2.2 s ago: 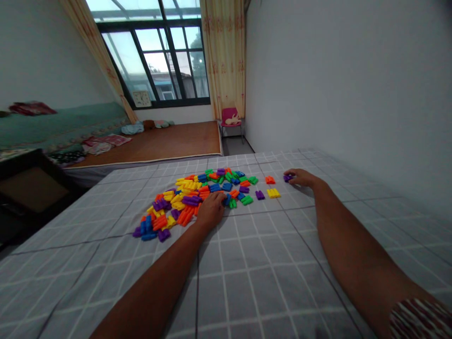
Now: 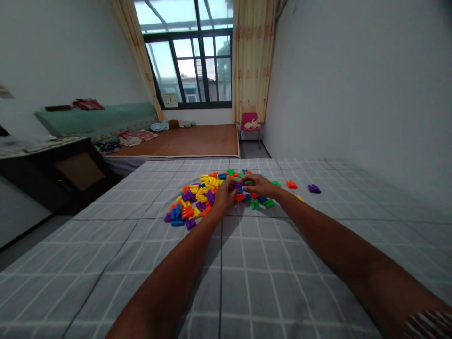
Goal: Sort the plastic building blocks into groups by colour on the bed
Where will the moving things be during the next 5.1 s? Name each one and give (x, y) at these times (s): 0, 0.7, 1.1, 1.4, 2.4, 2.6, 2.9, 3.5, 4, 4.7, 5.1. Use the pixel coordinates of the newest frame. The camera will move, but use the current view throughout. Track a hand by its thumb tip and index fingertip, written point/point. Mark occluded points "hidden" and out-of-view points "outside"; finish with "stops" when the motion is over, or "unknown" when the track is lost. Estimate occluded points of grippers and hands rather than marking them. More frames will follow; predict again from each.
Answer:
purple block: (238, 186) (325, 181) (320, 188) hidden hidden hidden (332, 188) stops
orange block: hidden hidden hidden hidden hidden hidden hidden hidden (233, 185) (266, 187) (298, 184)
left hand: (237, 190)/(238, 184) (243, 200)/(249, 195) (242, 200)/(249, 197) (242, 201)/(249, 198) (241, 204)/(247, 203) (242, 204)/(247, 203) (242, 203)/(247, 203) (222, 197)/(229, 197) (235, 202)/(228, 196) (245, 190)/(242, 187) (225, 190)/(229, 189)
right hand: (242, 189)/(239, 184) (326, 185)/(319, 178) (318, 190)/(309, 179) (315, 191)/(304, 184) (300, 208)/(295, 202) (294, 200)/(291, 195) (267, 186)/(262, 186) (228, 192)/(224, 189) (238, 187)/(237, 188) (263, 191)/(256, 180) (303, 188)/(297, 180)

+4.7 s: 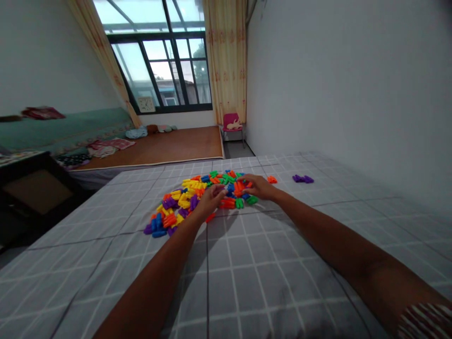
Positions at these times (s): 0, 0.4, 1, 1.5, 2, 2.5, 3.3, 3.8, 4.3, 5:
orange block: (248, 185) (278, 179) stops
orange block: hidden hidden (219, 199) (236, 194) (233, 202) (246, 180) (279, 175) stops
orange block: (228, 202) (228, 202) (228, 202) (230, 202) (240, 213) (240, 213) (240, 213) (242, 216) hidden hidden
left hand: (227, 191)/(225, 188) (209, 192)/(213, 191) (216, 201)/(224, 197) (229, 195)/(227, 191) (231, 210)/(234, 200) (233, 204)/(232, 192) (218, 196)/(221, 192) (244, 220)/(250, 214) (206, 212)/(208, 210) (186, 191)/(184, 193)
right hand: (246, 189)/(238, 179) (284, 181)/(278, 175) (244, 194)/(237, 191) (233, 200)/(229, 195) (239, 204)/(238, 203) (250, 187)/(247, 179) (281, 180)/(275, 172) (263, 184)/(251, 175) (223, 196)/(214, 187) (228, 182)/(224, 180)

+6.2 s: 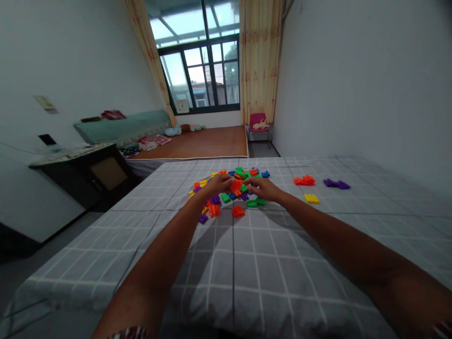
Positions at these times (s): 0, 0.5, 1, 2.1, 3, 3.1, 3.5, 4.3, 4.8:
orange block: (237, 186) (256, 190) (256, 206) stops
orange block: hidden hidden (212, 212) (281, 190) (290, 182) hidden hidden hidden hidden
orange block: hidden hidden (253, 171) (253, 171) (253, 171) (253, 171) (252, 169) (249, 187) (298, 168)
left hand: (236, 182)/(234, 185) (245, 183)/(243, 184) (221, 178)/(220, 179) (246, 202)/(248, 204) (246, 202)/(249, 204) (246, 203)/(249, 204) (244, 197)/(247, 195) (249, 191)/(244, 191) (250, 194)/(250, 195)
right hand: (249, 190)/(243, 187) (257, 197)/(250, 186) (214, 216)/(208, 215) (285, 190)/(278, 185) (276, 175)/(271, 169) (265, 173)/(260, 168) (253, 175)/(249, 169) (252, 194)/(244, 187) (299, 174)/(291, 164)

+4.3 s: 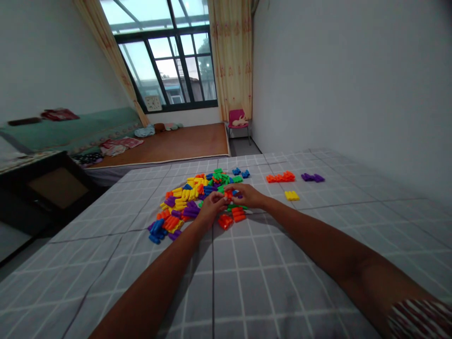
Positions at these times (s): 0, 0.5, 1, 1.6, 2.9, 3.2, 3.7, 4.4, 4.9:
orange block: (229, 193) (278, 166) (279, 176) hidden hidden hidden hidden hidden hidden
orange block: hidden hidden hidden hidden (222, 199) (223, 198) (240, 179) (271, 176) (270, 178)
left hand: (229, 198)/(223, 198) (230, 201)/(230, 202) (230, 203)/(230, 202) (224, 209)/(229, 208) (222, 198)/(219, 196) (224, 201)/(220, 193) (220, 196)/(218, 189) (221, 199)/(221, 195) (204, 190)/(205, 184)
right hand: (233, 200)/(223, 193) (278, 172)/(270, 162) (280, 180)/(274, 171) (270, 173)/(262, 168) (226, 195)/(217, 193) (226, 193)/(219, 191) (245, 184)/(240, 176) (273, 177)/(270, 172) (266, 172)/(262, 167)

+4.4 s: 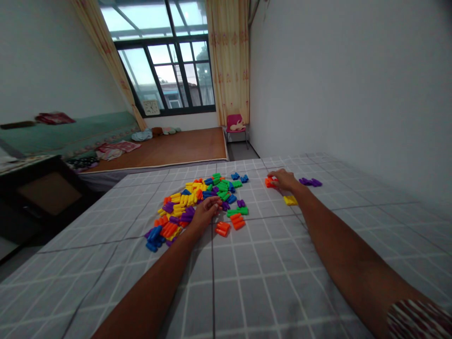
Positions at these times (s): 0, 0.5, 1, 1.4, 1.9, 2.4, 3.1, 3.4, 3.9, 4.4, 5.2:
orange block: hidden hidden hidden hidden (207, 195) (230, 186) (277, 177) (278, 170) (273, 190) stops
left hand: (221, 204)/(220, 200) (203, 195)/(204, 189) (186, 205)/(190, 201) (179, 205)/(184, 200) (207, 196)/(208, 192) (217, 199)/(217, 196) (222, 208)/(223, 205) (222, 210)/(225, 207) (224, 213)/(227, 210) stops
right hand: (272, 182)/(268, 176) (266, 177)/(261, 171) (225, 205)/(222, 205) (201, 204)/(195, 197) (210, 196)/(205, 189) (232, 192)/(226, 181) (277, 179)/(274, 174) (280, 173)/(276, 166) (275, 193)/(271, 189) (281, 178)/(281, 177) (282, 187)/(287, 179)

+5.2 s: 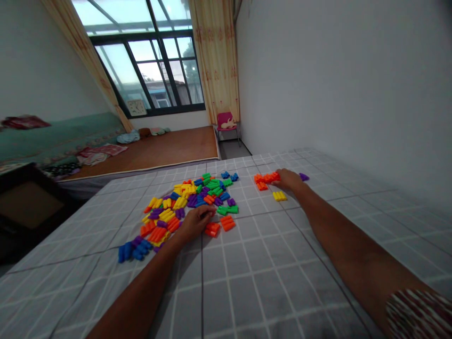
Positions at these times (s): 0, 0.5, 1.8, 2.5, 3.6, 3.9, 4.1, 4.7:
orange block: (262, 186) (262, 186) (262, 186) (262, 186) (259, 187) (261, 187) (261, 187) (254, 194)
left hand: (213, 215)/(217, 212) (213, 215)/(217, 213) (213, 216)/(216, 213) (213, 215)/(217, 214) (213, 215)/(217, 214) (214, 217)/(218, 216) (194, 203)/(199, 199) (169, 195)/(178, 196)
right hand: (271, 183)/(276, 176) (277, 184)/(277, 174) (268, 183)/(265, 178) (271, 183)/(271, 185) (262, 189)/(261, 186) (264, 190)/(260, 188) (262, 187)/(259, 185) (180, 224)/(170, 230)

